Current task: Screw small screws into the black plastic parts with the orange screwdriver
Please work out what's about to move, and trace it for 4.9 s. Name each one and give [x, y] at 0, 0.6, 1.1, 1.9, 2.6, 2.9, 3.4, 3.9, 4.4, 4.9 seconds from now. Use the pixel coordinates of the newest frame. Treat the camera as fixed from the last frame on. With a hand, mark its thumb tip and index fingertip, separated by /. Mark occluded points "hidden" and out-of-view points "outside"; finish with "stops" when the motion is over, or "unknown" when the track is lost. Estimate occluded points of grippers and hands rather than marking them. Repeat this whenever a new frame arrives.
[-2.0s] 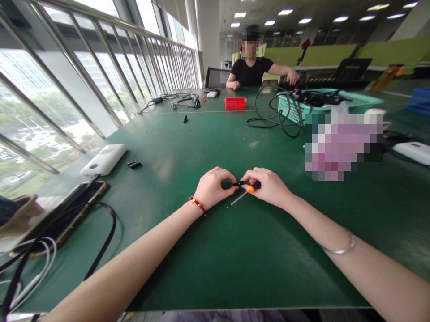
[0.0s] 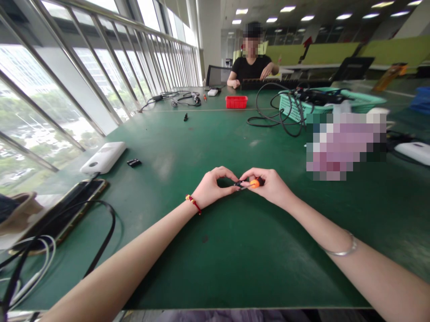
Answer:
orange and black screwdriver: [253, 183] [257, 180] [255, 165] [247, 165] [242, 164] [243, 162] [247, 159] [250, 153] [255, 164] [253, 163]
black plastic part: [239, 183] [238, 180] [241, 180] [239, 179] [236, 172] [235, 171] [234, 171] [235, 171] [235, 172] [233, 175]
small black plastic insert: hidden [237, 179] [229, 165] [220, 141] [233, 168] hidden hidden hidden hidden hidden
left hand: [240, 188]/[237, 183] [238, 182]/[237, 180] [227, 166]/[227, 165] [219, 144]/[220, 144] [233, 168]/[231, 166] [234, 171]/[232, 168] [234, 173]/[232, 171] [234, 172]/[232, 170] [235, 174]/[235, 173] [232, 178]/[232, 179]
right hand: [242, 185]/[241, 183] [241, 182]/[241, 180] [254, 171]/[257, 155] [244, 180]/[242, 173] [239, 176]/[238, 171] [245, 175]/[238, 168] [252, 173]/[240, 162] [251, 172]/[248, 150] [254, 166]/[252, 163] [252, 168]/[249, 166]

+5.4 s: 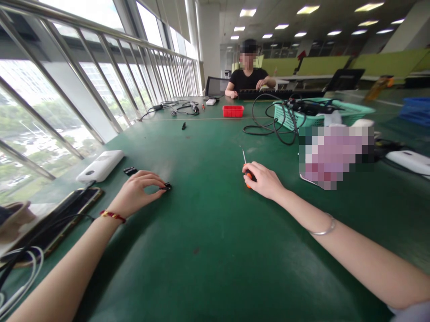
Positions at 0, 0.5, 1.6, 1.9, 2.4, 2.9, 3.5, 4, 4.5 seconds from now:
orange and black screwdriver: [247, 173] [247, 172] [248, 172] [248, 170] [274, 158] [271, 173] [270, 173] [255, 159] [253, 161]
black plastic part: [167, 186] [155, 186] [156, 186] [186, 187] [235, 188] stops
left hand: [168, 191]/[167, 190] [156, 185]/[151, 184] [154, 188]/[152, 185] [187, 189]/[186, 188] [238, 190]/[237, 184] [234, 189]/[235, 189] stops
right hand: [246, 176]/[244, 175] [247, 177]/[244, 175] [246, 177]/[245, 175] [243, 184]/[243, 169] [281, 147]/[270, 157] [276, 156]/[273, 172] [273, 156]/[271, 172] [250, 145]/[255, 155] [249, 146]/[255, 158]

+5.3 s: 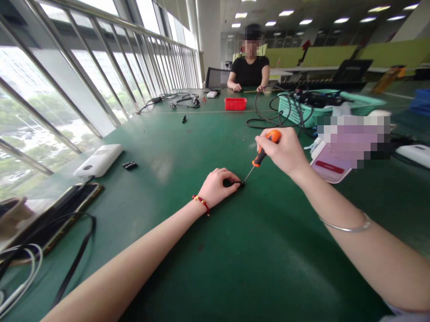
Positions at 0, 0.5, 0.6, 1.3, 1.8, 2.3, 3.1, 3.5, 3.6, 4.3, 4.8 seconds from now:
right hand: [258, 141]/[261, 152] [258, 141]/[261, 152] [257, 141]/[261, 152] [260, 139]/[264, 151] [260, 138]/[264, 151] [261, 138]/[264, 151] [252, 139]/[261, 148] [254, 139]/[259, 149] [252, 139]/[260, 148] [255, 150]/[259, 154] [252, 148]/[257, 151]

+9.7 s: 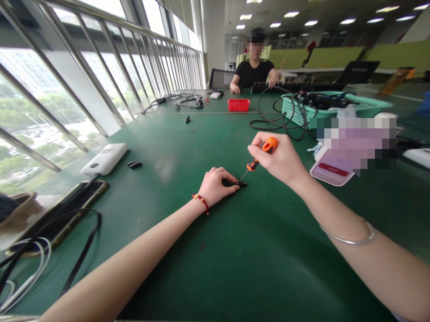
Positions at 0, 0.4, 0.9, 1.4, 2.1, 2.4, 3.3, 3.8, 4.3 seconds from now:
orange and black screwdriver: [257, 159] [256, 160] [252, 157] [255, 160] [252, 160] [255, 160] [250, 158] [249, 155] [256, 162]
right hand: [250, 148]/[259, 155] [249, 149]/[258, 156] [244, 153]/[252, 149] [243, 150]/[254, 155] [241, 156]/[246, 151] [240, 152]/[248, 154] [240, 157]/[243, 149] [237, 158]/[244, 151] [242, 152]/[246, 157]

